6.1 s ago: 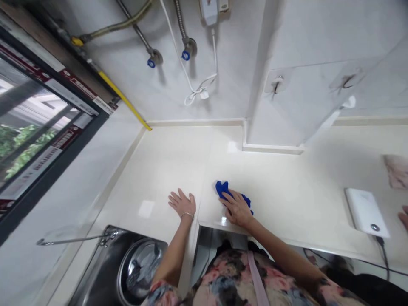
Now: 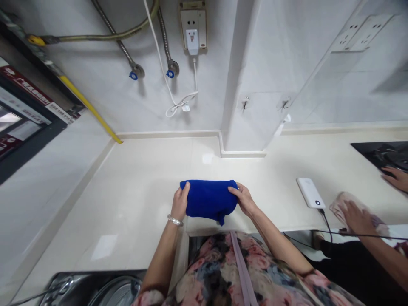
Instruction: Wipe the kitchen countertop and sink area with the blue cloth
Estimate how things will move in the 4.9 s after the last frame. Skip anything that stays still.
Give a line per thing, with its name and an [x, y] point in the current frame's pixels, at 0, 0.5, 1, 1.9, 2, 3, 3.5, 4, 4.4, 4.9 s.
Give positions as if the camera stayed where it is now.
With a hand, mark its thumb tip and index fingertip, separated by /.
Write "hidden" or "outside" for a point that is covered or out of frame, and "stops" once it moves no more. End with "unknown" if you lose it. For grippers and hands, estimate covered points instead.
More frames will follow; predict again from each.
blue cloth: [209, 200] [205, 169] [211, 201] [212, 202] [211, 195] [204, 143] [204, 164] [236, 204] [259, 201] [256, 169]
left hand: [190, 183]/[189, 194] [181, 172]/[180, 180] [200, 225]/[188, 207] [213, 208]/[212, 195] [212, 202]/[211, 190] [204, 141]/[207, 137] [204, 166]/[206, 159] [236, 212]/[239, 198] [257, 211]/[261, 198] [253, 179]/[256, 168]
right hand: [229, 188]/[228, 187] [237, 166]/[232, 169] [233, 203]/[234, 201] [214, 201]/[211, 188] [212, 196]/[209, 184] [207, 140]/[208, 136] [207, 163]/[205, 157] [241, 210]/[239, 197] [265, 204]/[265, 192] [259, 170]/[259, 162]

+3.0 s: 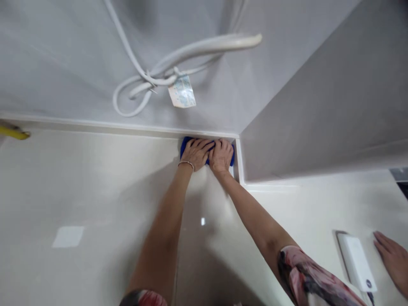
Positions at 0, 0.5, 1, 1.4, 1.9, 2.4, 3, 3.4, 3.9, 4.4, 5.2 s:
blue cloth: [208, 152] [207, 199] [257, 283] [289, 272] [286, 212] [285, 199] [246, 203] [229, 208] [194, 207] [226, 217] [305, 272]
left hand: [207, 152]/[213, 143] [207, 205]/[210, 188] [256, 297]/[263, 272] [285, 290]/[293, 267] [280, 227]/[285, 209] [278, 211]/[282, 194] [239, 217]/[245, 199] [223, 225]/[228, 205] [200, 222]/[191, 206] [226, 236]/[221, 216] [299, 293]/[305, 268]
right hand: [213, 148]/[214, 140] [212, 198]/[209, 184] [264, 292]/[262, 269] [299, 279]/[298, 258] [292, 216]/[291, 200] [290, 201]/[291, 188] [250, 203]/[253, 188] [233, 212]/[234, 192] [195, 207]/[185, 191] [232, 222]/[226, 205] [314, 281]/[314, 258]

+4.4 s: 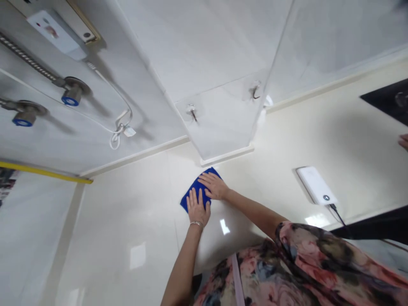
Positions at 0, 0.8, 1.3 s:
blue cloth: [201, 189] [270, 209] [269, 229]
left hand: [206, 202]/[199, 190] [267, 225]/[270, 206] [264, 243]/[271, 228]
right hand: [205, 190]/[197, 181] [278, 213]/[275, 197] [277, 234]/[278, 217]

